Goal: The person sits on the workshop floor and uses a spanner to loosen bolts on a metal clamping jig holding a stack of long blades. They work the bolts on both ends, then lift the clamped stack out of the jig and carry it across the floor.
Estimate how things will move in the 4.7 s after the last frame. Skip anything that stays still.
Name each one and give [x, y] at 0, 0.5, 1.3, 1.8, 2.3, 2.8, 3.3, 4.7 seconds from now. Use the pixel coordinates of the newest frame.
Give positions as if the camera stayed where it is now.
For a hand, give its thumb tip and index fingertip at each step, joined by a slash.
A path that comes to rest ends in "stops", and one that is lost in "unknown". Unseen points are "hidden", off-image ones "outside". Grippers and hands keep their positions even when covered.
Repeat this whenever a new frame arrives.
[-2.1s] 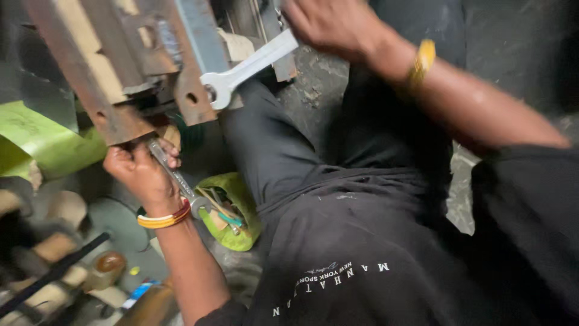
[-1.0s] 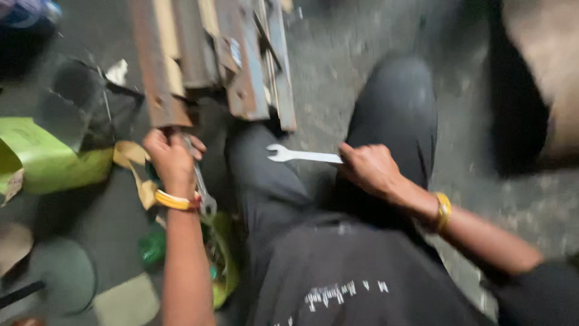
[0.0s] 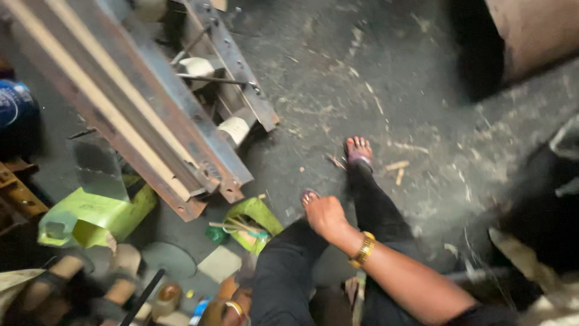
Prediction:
shiny open-ended spanner: [324, 160] [335, 161] outside outside outside outside outside outside
left hand: [247, 274]/[250, 281] [178, 294]/[180, 297] [127, 47]/[122, 34] [135, 50]/[128, 34] [124, 82]/[122, 67] [97, 82]/[104, 74] [69, 73]/[87, 67] [84, 88]/[108, 95]
right hand: [309, 206]/[313, 208] [335, 178]/[343, 172] outside outside outside outside outside outside

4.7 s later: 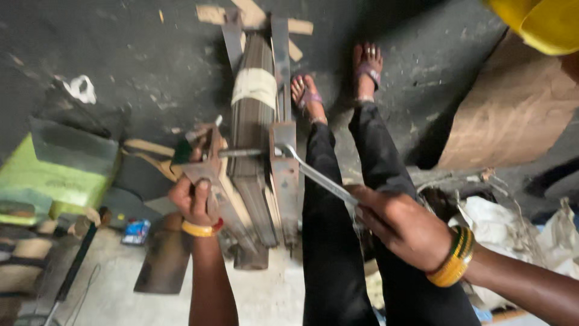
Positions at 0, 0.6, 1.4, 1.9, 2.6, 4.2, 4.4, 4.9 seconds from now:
shiny open-ended spanner: [333, 187] [320, 189] [344, 170] [324, 191] [325, 191] hidden [357, 178] [352, 88]
left hand: [203, 181]/[205, 169] [211, 172]/[209, 154] [207, 173]/[202, 149] [189, 193]/[190, 174] [191, 190]/[192, 166] [216, 162]/[215, 142] [216, 166]/[214, 144] [211, 166]/[209, 144]
right hand: [356, 210]/[342, 185] [325, 216]/[322, 214] [357, 196]/[360, 210] [347, 212]/[342, 219] [341, 209]/[340, 214] unknown

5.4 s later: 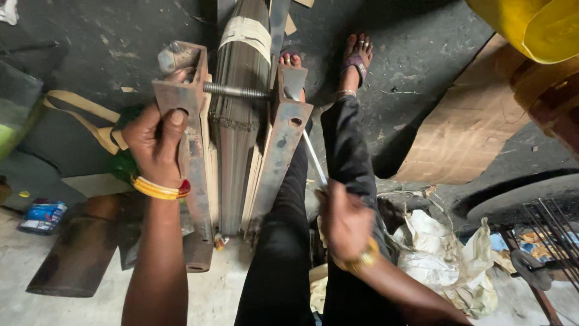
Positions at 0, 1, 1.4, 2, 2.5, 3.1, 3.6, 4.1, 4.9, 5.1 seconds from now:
shiny open-ended spanner: [315, 160] [327, 136] [352, 92] [405, 109] [339, 163] [386, 123] hidden hidden hidden hidden
dull grey spanner: hidden hidden hidden [180, 89] [197, 230] hidden hidden hidden hidden hidden
rusty bolted steel clamp with wooden liners: [233, 149] [233, 149] [233, 149] [233, 149] [233, 149] [233, 149] [237, 191] [234, 194] stops
left hand: [179, 114]/[179, 85] [175, 112]/[173, 84] [188, 108]/[183, 81] [179, 111]/[183, 106] [147, 223]/[175, 178] [321, 205]/[318, 191] [235, 157]/[192, 150] [242, 144]/[209, 128] [246, 152]/[201, 131] [242, 156]/[200, 133]
right hand: [326, 191]/[331, 184] [343, 155]/[344, 145] [386, 102]/[385, 97] [401, 142]/[398, 142] [328, 209]/[323, 200] [371, 136]/[379, 124] [308, 132]/[314, 113] [274, 164]/[284, 157] [262, 165]/[280, 154] [259, 170]/[275, 154]

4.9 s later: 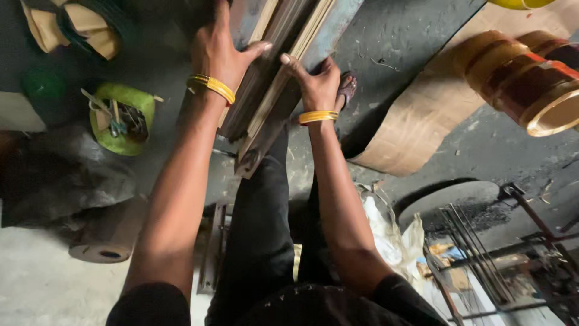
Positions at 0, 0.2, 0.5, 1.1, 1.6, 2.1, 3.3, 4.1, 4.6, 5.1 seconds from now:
rusty bolted steel clamp with wooden liners: [285, 41] [292, 30] [291, 22] [296, 20] [300, 7] [307, 5] [440, 139] [415, 189] hidden hidden
left hand: [264, 46]/[221, 1] [262, 46]/outside [262, 40]/[224, 1] [260, 42]/[220, 2] [261, 36]/outside [265, 23]/outside [367, 150]/[358, 124] [396, 178]/[408, 165] unknown
right hand: [286, 54]/[303, 54] [284, 57]/[299, 51] [287, 55]/[305, 47] [288, 53]/[309, 48] [287, 50]/[310, 42] [298, 44]/[317, 34] [371, 161]/[379, 145] [402, 181]/[400, 181] unknown

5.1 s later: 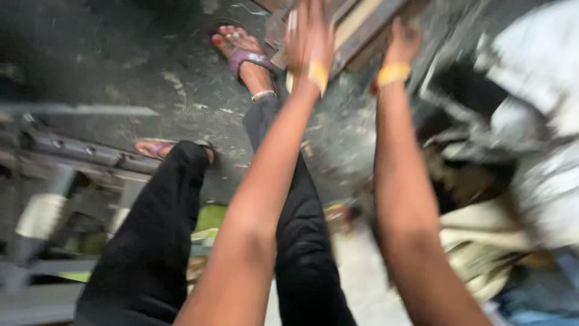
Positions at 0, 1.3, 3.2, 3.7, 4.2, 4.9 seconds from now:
long thin grey steel blade: [77, 110] hidden hidden [33, 233] [21, 270] [25, 255]

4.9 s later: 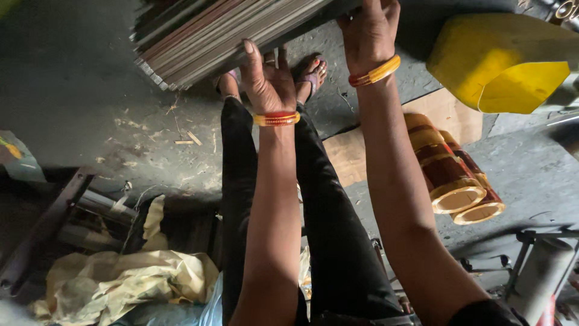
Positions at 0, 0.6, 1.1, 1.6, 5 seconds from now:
long thin grey steel blade: [312, 25] [307, 26] [305, 26] [320, 30] [326, 175]
left hand: [248, 55]/[242, 35] [247, 55]/[239, 37] [259, 50]/[243, 36] [252, 57]/[250, 43] [308, 155]/[317, 145]

